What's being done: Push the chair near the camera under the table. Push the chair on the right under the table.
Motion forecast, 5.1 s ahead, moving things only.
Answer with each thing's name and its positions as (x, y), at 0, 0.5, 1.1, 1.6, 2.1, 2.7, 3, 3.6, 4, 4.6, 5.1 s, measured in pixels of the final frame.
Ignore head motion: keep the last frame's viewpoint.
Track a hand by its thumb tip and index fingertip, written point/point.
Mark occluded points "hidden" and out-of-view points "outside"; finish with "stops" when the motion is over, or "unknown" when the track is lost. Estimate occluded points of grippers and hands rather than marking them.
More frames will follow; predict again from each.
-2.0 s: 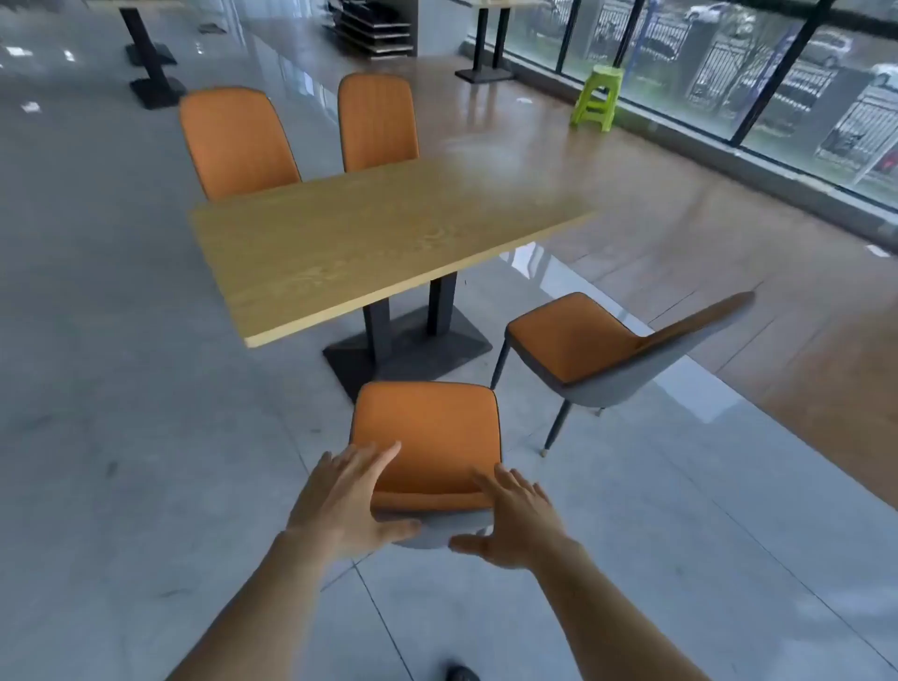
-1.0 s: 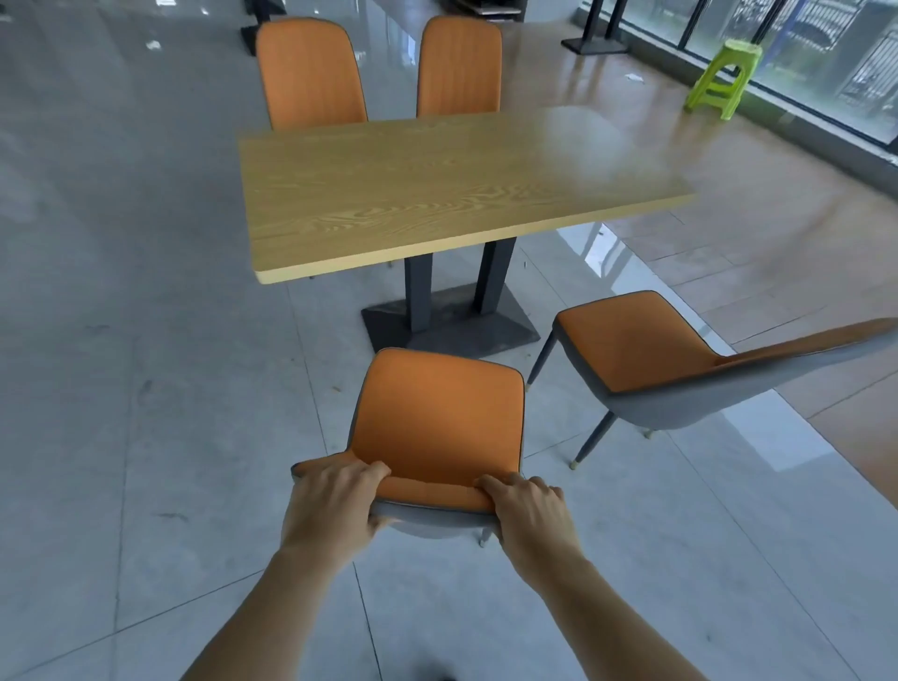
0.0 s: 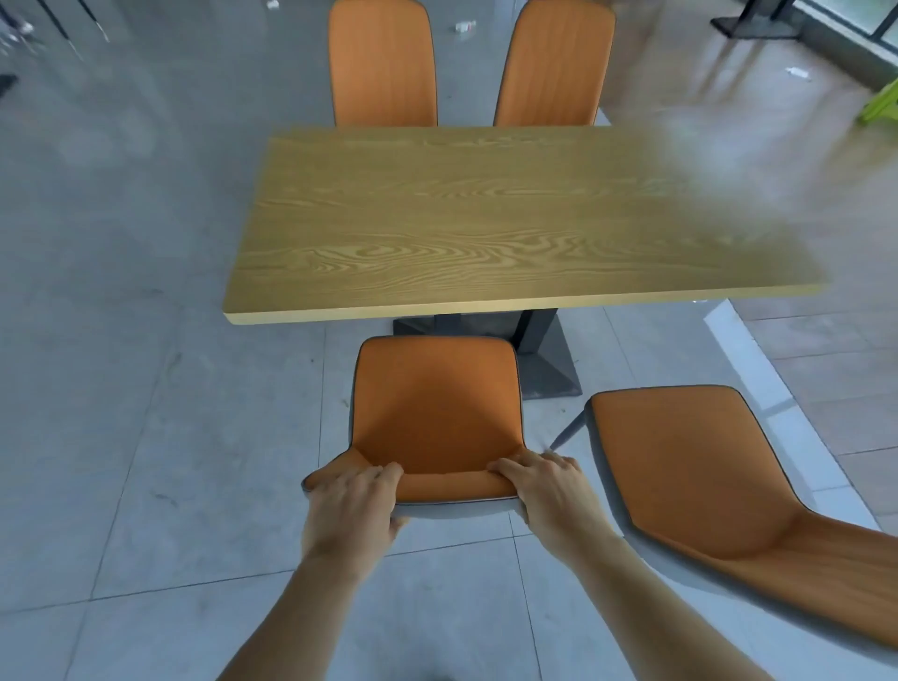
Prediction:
orange chair with grey back: (435, 428) (428, 444) (423, 434) (425, 436) (414, 439) stops
orange chair with grey back: (716, 506) (716, 506) (716, 506) (716, 506) (716, 506) (716, 506) (716, 506) (717, 503) (690, 450) (665, 413) (660, 412)
left hand: (399, 550)/(393, 504) (399, 593)/(394, 545) (377, 555)/(377, 519) (394, 547)/(386, 513) (458, 568)/(419, 497) outside outside outside (883, 589)/outside (817, 500)/(837, 476) (813, 499)/(832, 478)
right hand: (522, 493)/(495, 467) (526, 508)/(500, 488) (506, 506)/(484, 485) (514, 507)/(488, 487) (551, 557)/(562, 480) outside outside outside outside outside/(897, 436) outside

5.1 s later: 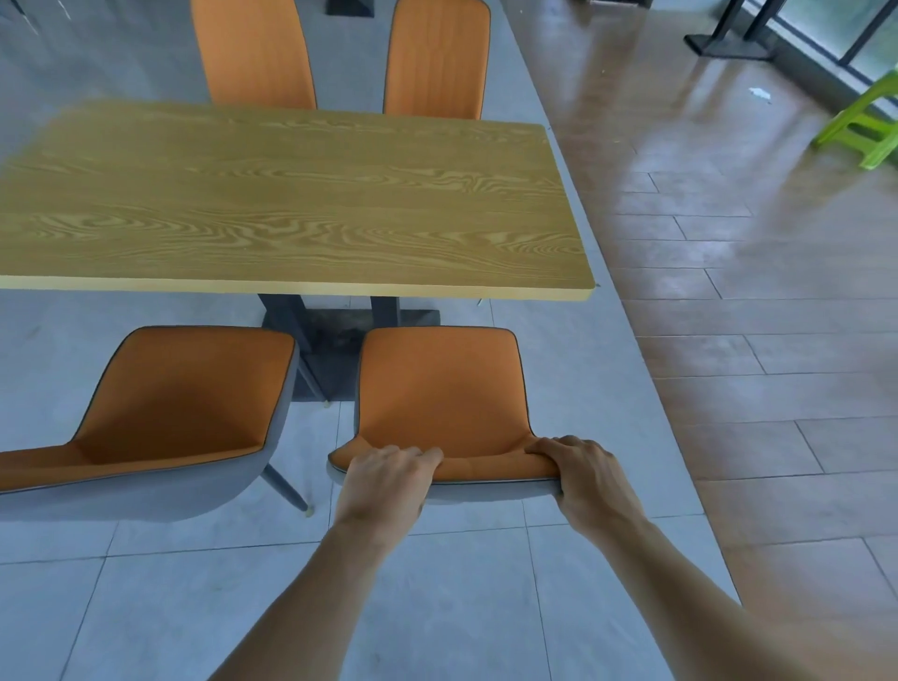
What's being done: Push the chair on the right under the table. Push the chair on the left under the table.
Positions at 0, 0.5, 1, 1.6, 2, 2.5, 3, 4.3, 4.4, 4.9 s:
orange chair with grey back: (443, 417) (443, 416) (464, 412) stops
left hand: (399, 511)/(420, 489) (408, 504)/(425, 479) (558, 482)/(509, 421) (865, 297)/(786, 250) (791, 171)/(738, 149) (700, 52)/(662, 47) outside outside outside outside
right hand: (568, 480)/(534, 459) (555, 479)/(533, 453) (576, 494)/(585, 428) (889, 305)/(864, 253) (813, 182)/(799, 153) (721, 53)/(710, 42) outside outside outside outside

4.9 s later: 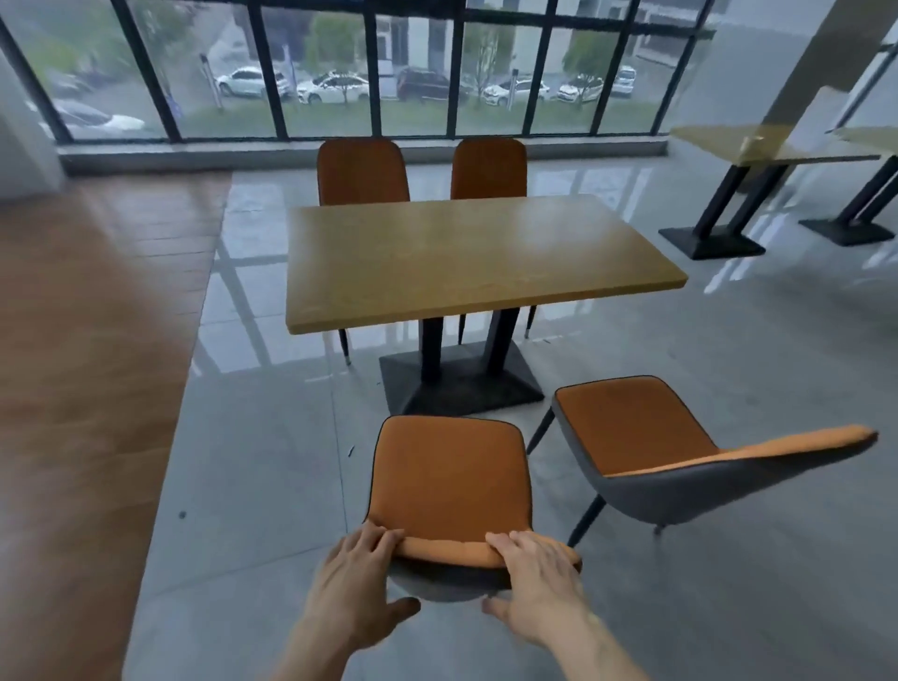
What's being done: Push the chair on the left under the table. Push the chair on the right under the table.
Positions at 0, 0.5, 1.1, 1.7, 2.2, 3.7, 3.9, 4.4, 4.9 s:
orange chair with grey back: (450, 508) (454, 504) (450, 462) (425, 424) (414, 407) (403, 423) stops
orange chair with grey back: (657, 452) (657, 452) (657, 452) (657, 452) (657, 452) (657, 452) (657, 452) (681, 440) (671, 442)
left hand: (425, 599)/(408, 527) (446, 590)/(437, 543) (452, 522)/(449, 496) (413, 449)/(415, 433) (387, 418)/(388, 403) (617, 396)/(587, 366) (708, 411)/(666, 382) (827, 476)/(779, 430) (770, 463)/(772, 441)
right hand: (481, 599)/(491, 527) (515, 567)/(488, 528) (530, 473)/(495, 464) (493, 419)/(465, 413) (463, 392)/(439, 387) (658, 398)/(660, 368) (741, 412)/(734, 390) (839, 471)/(794, 427) (834, 456)/(795, 441)

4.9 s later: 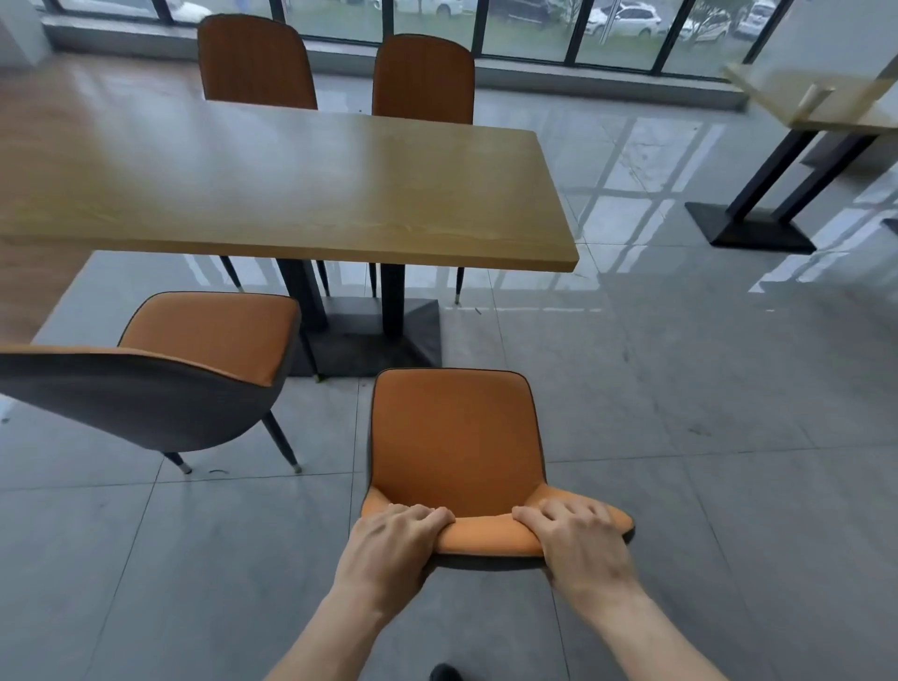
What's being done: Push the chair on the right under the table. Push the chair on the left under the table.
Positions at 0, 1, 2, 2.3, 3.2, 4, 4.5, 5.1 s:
orange chair with grey back: (460, 470) (455, 385) (457, 390) (455, 393) (445, 378) (459, 379) stops
left hand: (432, 557)/(455, 524) (432, 380)/(453, 360) (456, 401)/(469, 371) (429, 402)/(449, 391) (407, 375)/(429, 363) (415, 381)/(402, 319) (139, 363)/(125, 294) outside
right hand: (564, 567)/(526, 527) (544, 376)/(526, 371) (524, 419)/(510, 367) (537, 398)/(507, 383) (526, 379)/(499, 367) (454, 368)/(475, 326) (197, 359)/(246, 309) (98, 384)/(97, 345)

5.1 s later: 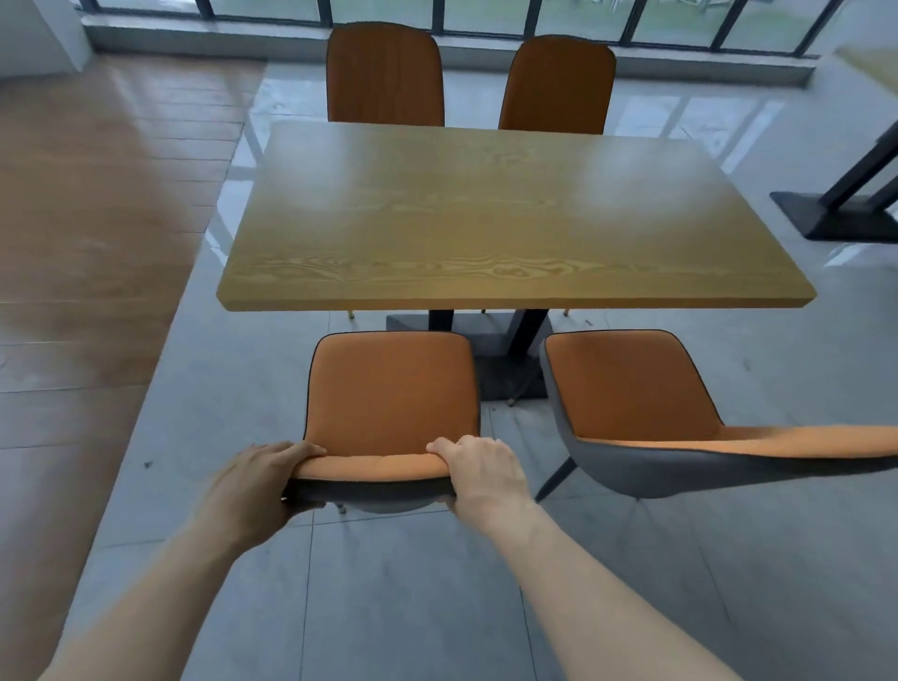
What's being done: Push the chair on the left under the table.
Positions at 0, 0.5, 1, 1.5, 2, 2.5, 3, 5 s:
orange chair with grey back: (390, 424) (399, 426) (420, 424) (421, 423) (425, 422) (428, 360) stops
left hand: (317, 508)/(326, 460) (321, 515)/(333, 483) (351, 501)/(362, 475) (352, 497)/(361, 474) (371, 507)/(373, 470) (178, 343)/(195, 322) (71, 136)/(78, 111) (418, 2)/outside
right hand: (451, 494)/(433, 447) (493, 472)/(464, 468) (513, 469)/(486, 460) (508, 467)/(484, 454) (487, 500)/(483, 453) (285, 351)/(340, 324) (128, 157)/(193, 143) (388, 25)/(389, 47)

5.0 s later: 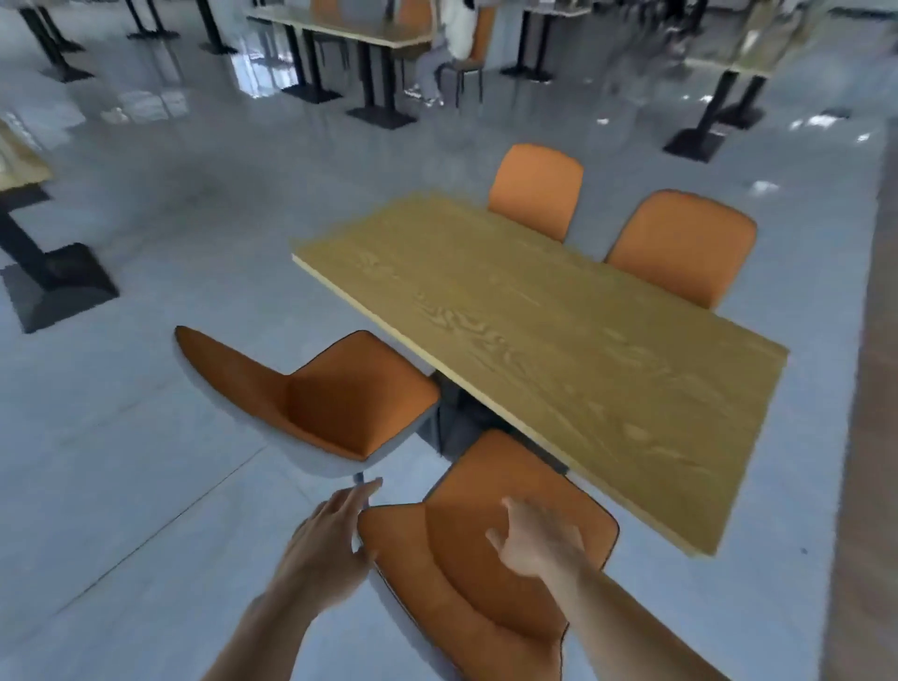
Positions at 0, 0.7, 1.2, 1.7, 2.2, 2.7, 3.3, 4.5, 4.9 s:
orange chair with grey back: (491, 569) (477, 563) (453, 545) (442, 531) (445, 532) (451, 528) (459, 530) (472, 535) (472, 535)
left hand: (375, 534)/(378, 471) (377, 594)/(431, 569) (357, 554)/(398, 552) (330, 542)/(368, 546) (312, 557)/(349, 557) (316, 534)/(349, 541) (323, 545)/(357, 547) (243, 410)/(287, 370) (142, 364)/(208, 327)
right hand: (486, 516)/(510, 489) outside/(481, 636) (449, 678)/(452, 628) (416, 665)/(422, 623) (427, 663)/(425, 625) (429, 659)/(423, 623) (435, 662)/(435, 622) (255, 435)/(326, 420) (172, 377)/(241, 365)

